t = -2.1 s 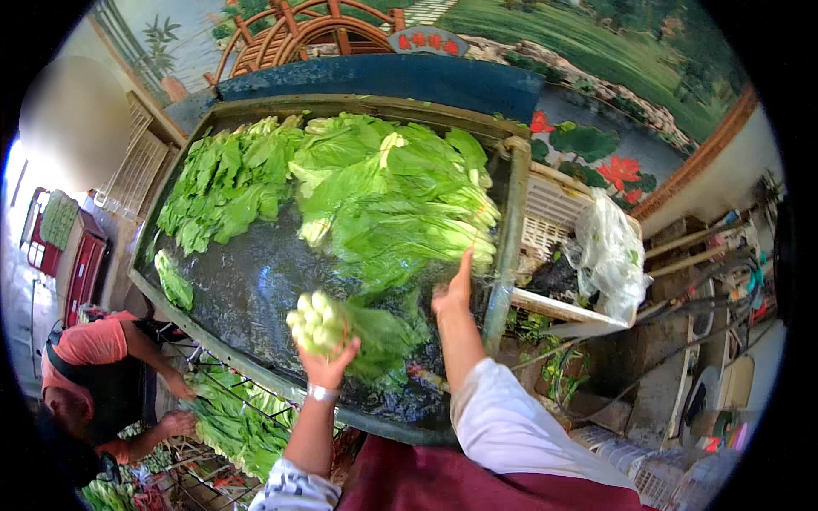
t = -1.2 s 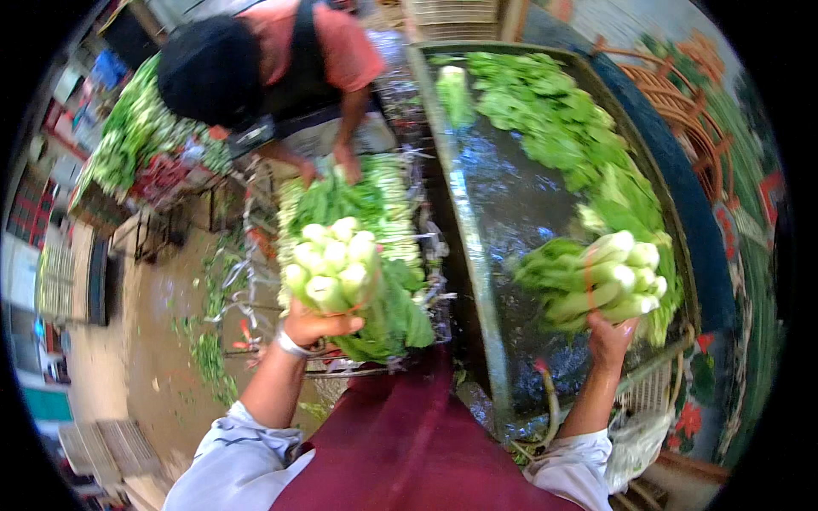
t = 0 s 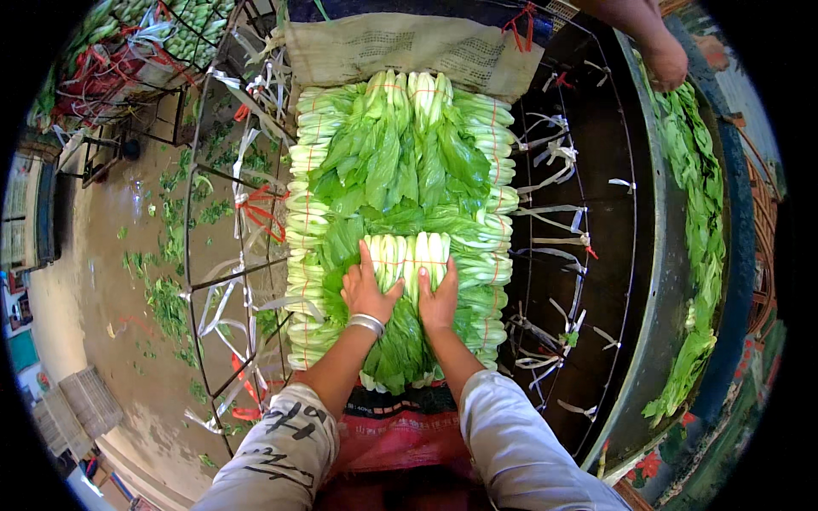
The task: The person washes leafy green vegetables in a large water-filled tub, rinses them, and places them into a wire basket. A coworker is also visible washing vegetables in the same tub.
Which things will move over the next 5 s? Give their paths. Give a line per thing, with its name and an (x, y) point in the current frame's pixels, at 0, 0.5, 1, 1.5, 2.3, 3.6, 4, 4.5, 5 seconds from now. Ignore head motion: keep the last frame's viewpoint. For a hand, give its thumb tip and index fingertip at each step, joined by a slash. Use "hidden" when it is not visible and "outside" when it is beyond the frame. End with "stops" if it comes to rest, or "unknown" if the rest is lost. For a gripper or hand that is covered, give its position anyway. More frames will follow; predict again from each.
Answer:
tied bok choy bundle: (386, 287) (361, 274) (346, 246) stops
tied bok choy bundle: (426, 287) (400, 274) (388, 247) stops
tied bok choy bundle: hidden hidden (642, 392) (673, 409) (638, 425) hidden hidden hidden (474, 383)
tied bok choy bundle: hidden hidden hidden hidden hidden (674, 385) (648, 376) (645, 426) (494, 351)
left hand: (401, 284)/(356, 244) (378, 274)/(343, 248) (340, 330)/(323, 294) (601, 415)/(629, 388) (571, 466)/(635, 371) (422, 371)/(432, 339) (559, 433)/(578, 417) (609, 438)/(661, 413) (499, 433)/(530, 371)
right hand: (420, 272)/(451, 258) (403, 293)/(426, 268) (651, 405)/(631, 402) (677, 401)/(678, 410) (681, 442)/(729, 368) (661, 390)/(684, 389) (637, 389)/(661, 389) (660, 427)/(639, 417) (650, 441)/(629, 432)

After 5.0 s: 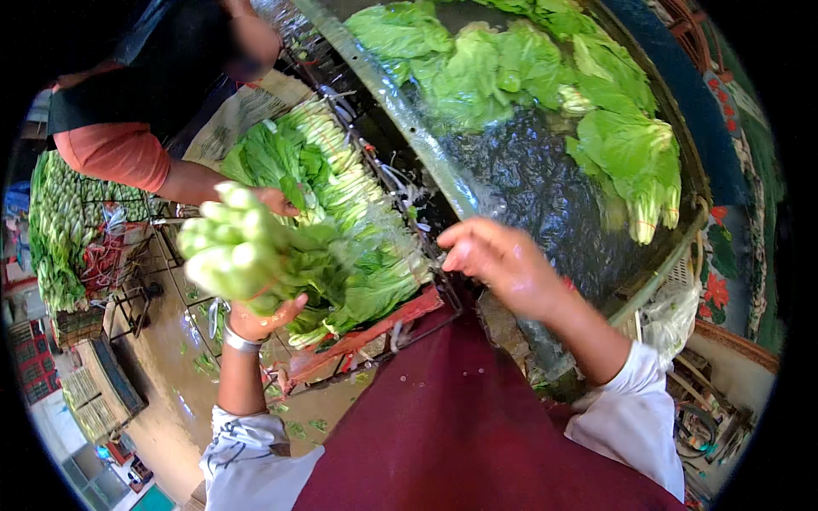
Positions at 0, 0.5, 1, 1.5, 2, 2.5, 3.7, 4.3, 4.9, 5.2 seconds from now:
tied bok choy bundle: (253, 253) (383, 256) (381, 274) (381, 272) (382, 271) (383, 269) (383, 269) (383, 269) (383, 269) hidden
tied bok choy bundle: hidden hidden (607, 201) (610, 227) (500, 286) (343, 238) hidden hidden (365, 236) (365, 236)
tied bok choy bundle: hidden hidden hidden hidden hidden (568, 215) (533, 227) (309, 259) (351, 207) (360, 236)
left hand: (310, 299)/(293, 253) (384, 273)/(385, 235) (381, 295)/(378, 252) (391, 266)/(384, 235) (507, 253)/(518, 196) (339, 265)/(344, 215) (376, 267)/(364, 227) (347, 297)/(324, 228) (356, 225)/(357, 187) (358, 244)/(365, 207)
right hand: (458, 257)/(445, 259) (419, 329)/(419, 319) (542, 260)/(556, 236) (589, 234)/(599, 235) (596, 267)/(505, 352) (422, 324)/(418, 311) (522, 246)/(539, 232) (508, 190)/(464, 245) (436, 301)/(421, 288) (425, 303)/(411, 291)

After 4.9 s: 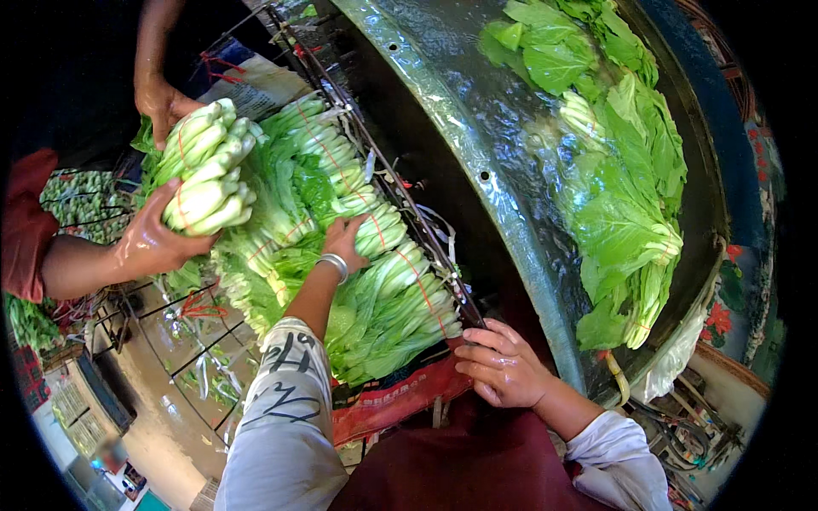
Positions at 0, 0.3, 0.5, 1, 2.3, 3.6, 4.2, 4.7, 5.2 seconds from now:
tied bok choy bundle: (358, 240) (368, 274) (362, 258) hidden (370, 251) hidden hidden hidden hidden
tied bok choy bundle: (649, 300) (649, 300) (649, 300) (620, 305) (349, 220) hidden hidden hidden hidden
tied bok choy bundle: hidden hidden hidden hidden hidden (685, 268) (353, 500) (320, 209) (354, 218)
left hand: (362, 259)/(363, 213) (363, 279)/(373, 236) (359, 276)/(363, 228) (428, 342)/(434, 306) (334, 249)/(341, 204) (496, 372)/(489, 335) (374, 434)/(316, 346) (322, 233)/(320, 183) (350, 243)/(357, 193)
right hand: (476, 378)/(463, 367) (463, 380)/(450, 370) (509, 363)/(513, 343) (606, 309)/(613, 306) (455, 356)/(449, 342) (654, 256)/(680, 254) (390, 463)/(373, 320) (340, 249)/(352, 221) (353, 269)/(358, 240)

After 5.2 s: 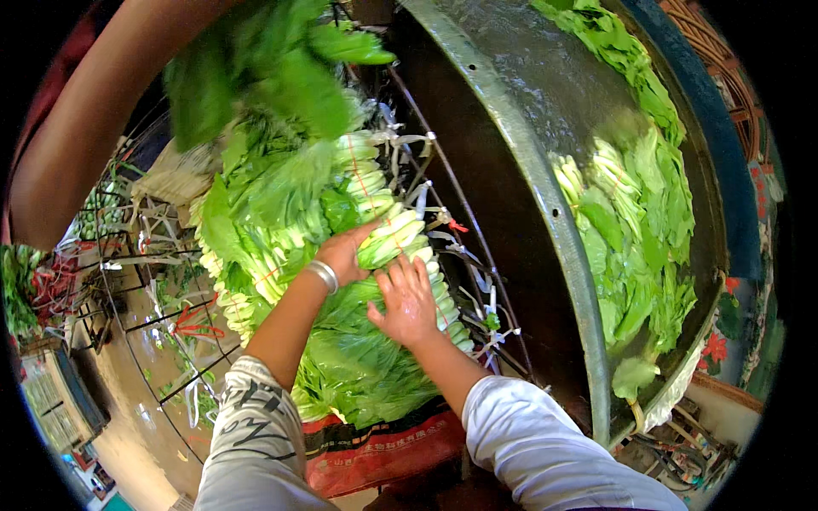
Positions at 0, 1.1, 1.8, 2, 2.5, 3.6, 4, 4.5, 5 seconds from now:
tied bok choy bundle: (575, 194) (554, 208) (669, 296) (642, 488) outside (321, 421) (320, 427) stops
loose green leaf: hidden hidden hidden hidden hidden hidden (647, 386) (647, 386) (658, 357)
left hand: (367, 273)/(378, 219) (371, 265)/(377, 243) (388, 312)/(388, 297) (503, 490)/(472, 448) outside outside outside outside outside
right hand: (372, 301)/(380, 269) (533, 216)/(550, 181) (643, 354)/(673, 249) outside/(655, 470) outside/(455, 493) (332, 436)/(310, 410) (602, 366)/(605, 355) (638, 342)/(654, 332) (662, 355)/(662, 343)

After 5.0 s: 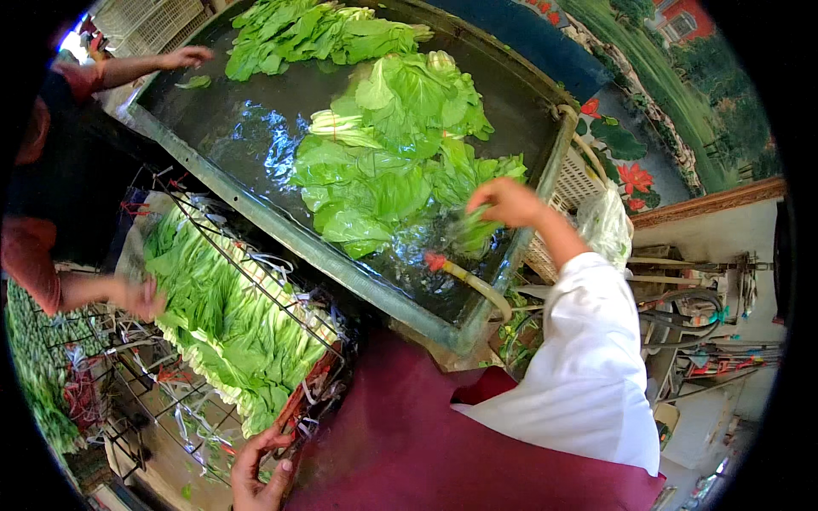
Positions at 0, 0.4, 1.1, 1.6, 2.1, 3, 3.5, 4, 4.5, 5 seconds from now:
loose green leaf: (476, 230) (532, 296) hidden hidden hidden hidden hidden hidden hidden hidden
tied bok choy bundle: hidden (480, 213) (439, 236) (231, 373) (253, 394) hidden hidden hidden (256, 395) (256, 395)
tied bok choy bundle: hidden hidden hidden hidden hidden hidden (411, 211) (412, 297) (251, 368) (229, 373)
left hand: (289, 461)/(271, 429) (293, 459)/(275, 423) (403, 363)/(325, 268) (267, 419)/(219, 372) (232, 463)/(220, 462) (235, 461)/(215, 464) (238, 428)/(202, 412) (401, 307)/(400, 254) (259, 431)/(204, 368) (230, 467)/(218, 462)
right hand: (487, 225)/(478, 215) (477, 249)/(467, 246) (452, 274)/(426, 198) (266, 430)/(212, 350) (259, 406)/(237, 387) (354, 247)/(358, 230) (407, 233)/(417, 205) (411, 244)/(395, 263) (278, 421)/(233, 338) (239, 384)/(219, 364)

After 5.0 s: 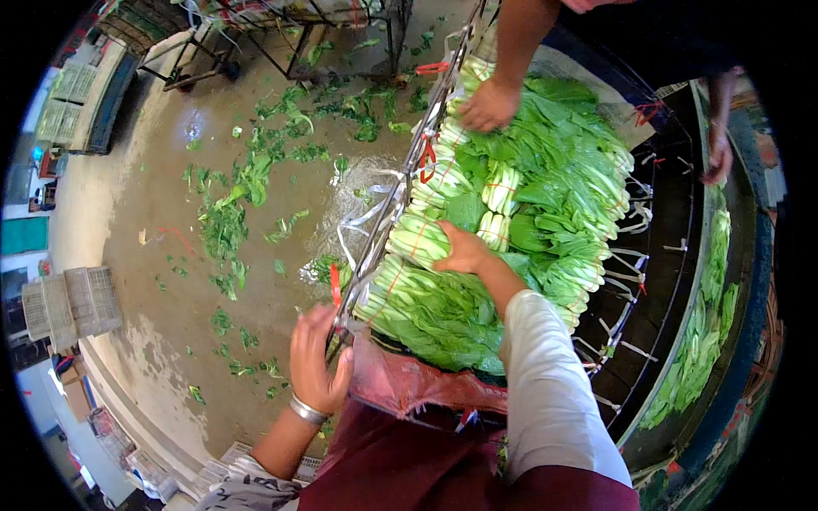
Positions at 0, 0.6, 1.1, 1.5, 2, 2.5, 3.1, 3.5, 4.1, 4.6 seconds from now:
tied bok choy bundle: (435, 247) (414, 262) hidden hidden hidden (415, 265) (415, 265) hidden hidden hidden
tied bok choy bundle: hidden hidden (678, 295) (637, 275) (654, 324) (671, 306) (430, 229) (417, 216) hidden hidden
tied bok choy bundle: hidden hidden hidden hidden hidden hidden hidden hidden (660, 354) (706, 379)
left hand: (349, 354)/(330, 318) (309, 339)/(295, 306) (331, 317)/(293, 278) (298, 300)/(252, 283) (294, 306)/(244, 289) (325, 308)/(310, 290) (340, 328)/(329, 317) (307, 313)/(298, 301) (310, 305)/(285, 273) (651, 413)/(700, 360)
right hand: (434, 272)/(438, 225) (391, 273)/(404, 241) (679, 289)/(700, 281) (642, 265)/(645, 263) (662, 329)/(661, 308) (675, 352)/(682, 258) (416, 246)/(425, 199) (393, 237)/(413, 207) (660, 346)/(663, 335) (692, 385)/(722, 358)

